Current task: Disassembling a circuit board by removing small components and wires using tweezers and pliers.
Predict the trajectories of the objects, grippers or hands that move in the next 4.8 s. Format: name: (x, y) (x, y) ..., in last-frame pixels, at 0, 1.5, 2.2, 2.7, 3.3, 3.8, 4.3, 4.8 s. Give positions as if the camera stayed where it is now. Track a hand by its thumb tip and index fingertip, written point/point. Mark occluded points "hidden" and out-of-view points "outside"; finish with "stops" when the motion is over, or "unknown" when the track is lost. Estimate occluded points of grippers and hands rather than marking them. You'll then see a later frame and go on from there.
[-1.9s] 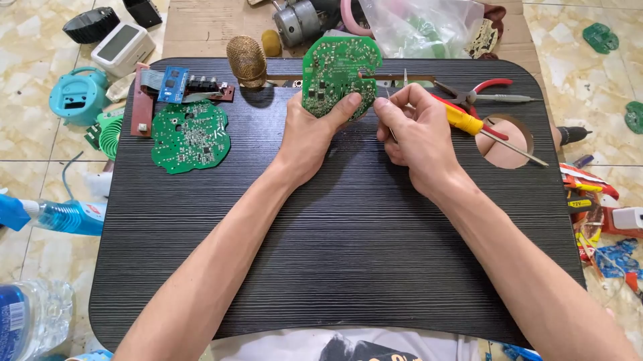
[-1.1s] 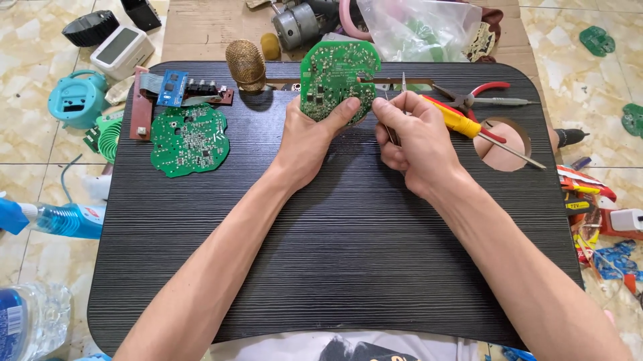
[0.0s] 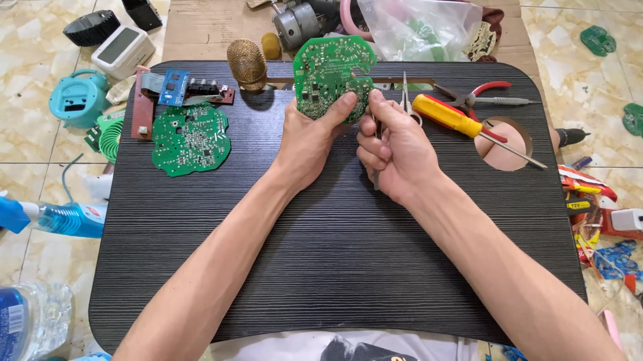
metal tweezers: (378, 135) (388, 121) (386, 115) (384, 119) (386, 121) (375, 133) stops
left hand: (357, 93)/(352, 84) (349, 89)/(344, 79) (341, 79)/(342, 83) (354, 85)/(344, 79) (361, 92)/(349, 78) (356, 87)/(349, 74) stops
right hand: (377, 86)/(378, 107) (381, 92)/(369, 97) (376, 105)/(372, 103) (377, 110)/(374, 113) (378, 105)/(378, 114) (373, 95)/(374, 112) (374, 93)/(372, 113) (375, 92)/(377, 111)

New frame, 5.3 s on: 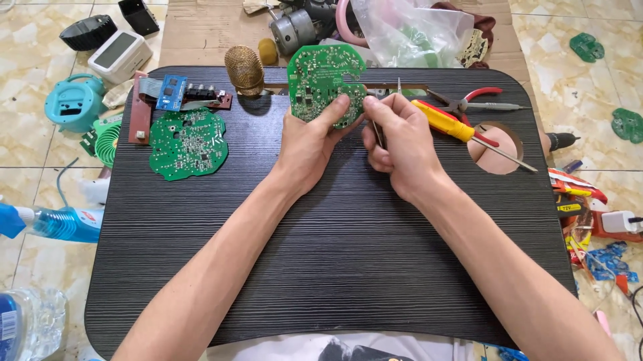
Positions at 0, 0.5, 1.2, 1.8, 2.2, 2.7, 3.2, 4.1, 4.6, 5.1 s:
right hand: (371, 94)/(372, 111) (373, 103)/(373, 110) (377, 105)/(377, 114) (375, 108)/(374, 115) (371, 102)/(369, 113) (368, 105)/(368, 115) (372, 108)/(370, 116) (369, 102)/(367, 117) (367, 104)/(364, 113) (371, 100)/(364, 110)

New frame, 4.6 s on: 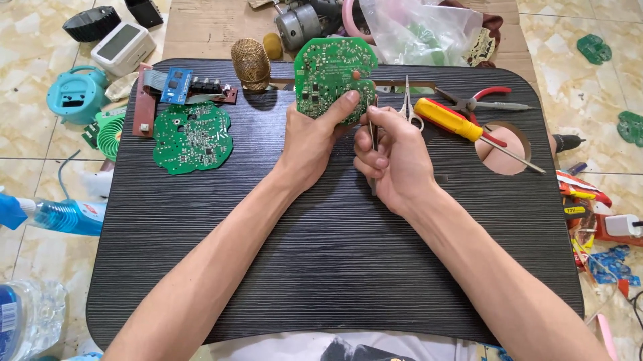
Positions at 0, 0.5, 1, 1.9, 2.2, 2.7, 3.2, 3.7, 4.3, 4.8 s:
metal tweezers: (374, 138) (372, 139) (379, 139) (373, 138) (375, 138) (376, 137) (378, 137) (388, 141) (373, 113) (373, 114)
left hand: (362, 92)/(354, 79) (362, 90)/(355, 80) (353, 96)/(349, 82) (358, 95)/(353, 81) (358, 93)/(352, 81) (360, 92)/(356, 80) (357, 94)/(354, 81) (347, 92)/(339, 80) (347, 84)/(340, 87) (345, 82)/(344, 88)
right hand: (373, 104)/(370, 113) (377, 100)/(370, 110) (375, 102)/(379, 112) (377, 98)/(371, 115) (376, 95)/(375, 112) (378, 97)/(377, 113) (374, 97)/(378, 111) (368, 110)/(374, 109) (367, 114)/(361, 101) (365, 116)/(363, 100)

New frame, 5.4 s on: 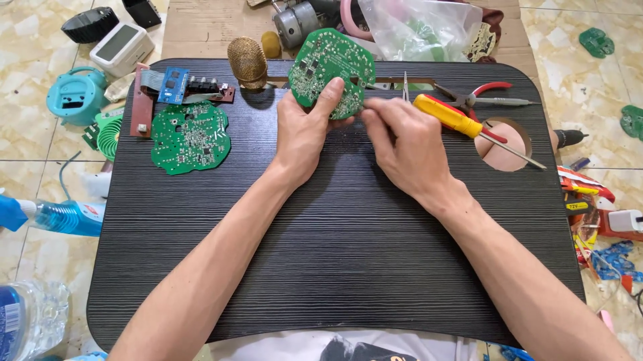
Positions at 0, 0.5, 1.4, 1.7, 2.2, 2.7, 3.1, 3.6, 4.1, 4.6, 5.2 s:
metal tweezers: (374, 110) (372, 104) (377, 98) (374, 102) (366, 107) (365, 109) (366, 110) (366, 105) (374, 105) (371, 112) (372, 104)
right hand: (366, 111)/(359, 104) (365, 107)/(363, 94) (380, 98)/(369, 102) (371, 101)/(361, 93) (361, 113)/(359, 95) (361, 116)/(359, 100) (360, 116)/(360, 96) (363, 111)/(361, 97) (378, 102)/(366, 109) (361, 114)/(359, 101) (368, 107)/(365, 95)

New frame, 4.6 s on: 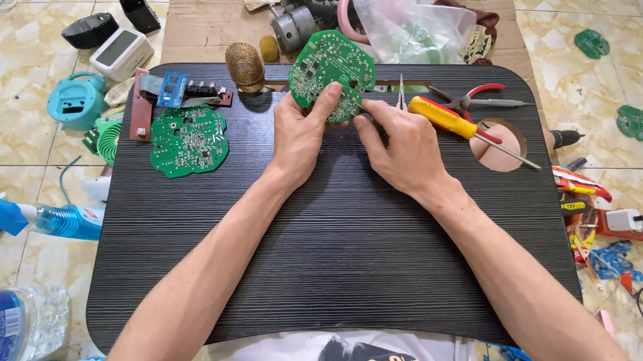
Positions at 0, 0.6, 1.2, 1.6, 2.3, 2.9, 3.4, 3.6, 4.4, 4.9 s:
green circuit board: (333, 74) (331, 73) (334, 75) (333, 73) (333, 74) (333, 73) (328, 76) (327, 77) (338, 89) (338, 90)
metal tweezers: (368, 115) (369, 108) (375, 108) (369, 116) (362, 114) (369, 106) (376, 99) (378, 101) (397, 121) (395, 119)
left hand: (338, 83)/(338, 90) (337, 82)/(337, 88) (341, 86)/(343, 92) (338, 83)/(340, 89) (337, 82)/(339, 87) (339, 83)/(340, 90) (332, 79)/(333, 91) (336, 79)/(331, 88) (341, 86)/(335, 91) (357, 104)/(332, 85)
right hand: (358, 117)/(356, 104) (365, 110)/(362, 99) (372, 109)/(364, 118) (361, 116)/(360, 107) (362, 118)/(357, 112) (373, 107)/(366, 115) (371, 105)/(367, 111) (372, 105)/(369, 110) (383, 100)/(377, 102) (373, 109)/(373, 113)

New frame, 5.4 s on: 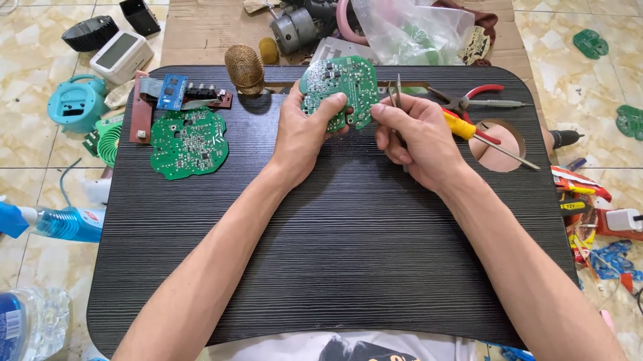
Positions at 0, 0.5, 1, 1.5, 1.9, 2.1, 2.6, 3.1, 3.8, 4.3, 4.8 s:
green circuit board: (340, 92) (339, 92) (339, 91) (334, 78) (338, 82) (339, 83) (338, 82) (339, 88) (385, 95) (387, 105) (366, 89)
metal tweezers: (397, 122) (396, 120) (396, 119) (390, 106) (383, 112) (380, 113) (397, 109) (396, 111) (408, 124) (421, 155) (410, 123)
left hand: (343, 96)/(334, 84) (348, 98)/(333, 86) (356, 108)/(335, 85) (337, 89)/(332, 79) (342, 93)/(337, 81) (342, 96)/(337, 81) (340, 92)/(337, 81) (342, 90)/(341, 84) (371, 131)/(373, 91) (367, 133)/(352, 110) (363, 112)/(361, 87)
right hand: (378, 105)/(376, 111) (376, 107)/(375, 113) (377, 108)/(375, 113) (387, 92)/(374, 96) (377, 117)/(376, 112) (372, 119)/(373, 116) (379, 107)/(379, 96) (377, 110)/(383, 97) (427, 62)/(384, 106) (418, 76)/(401, 99) (427, 66)/(381, 83)

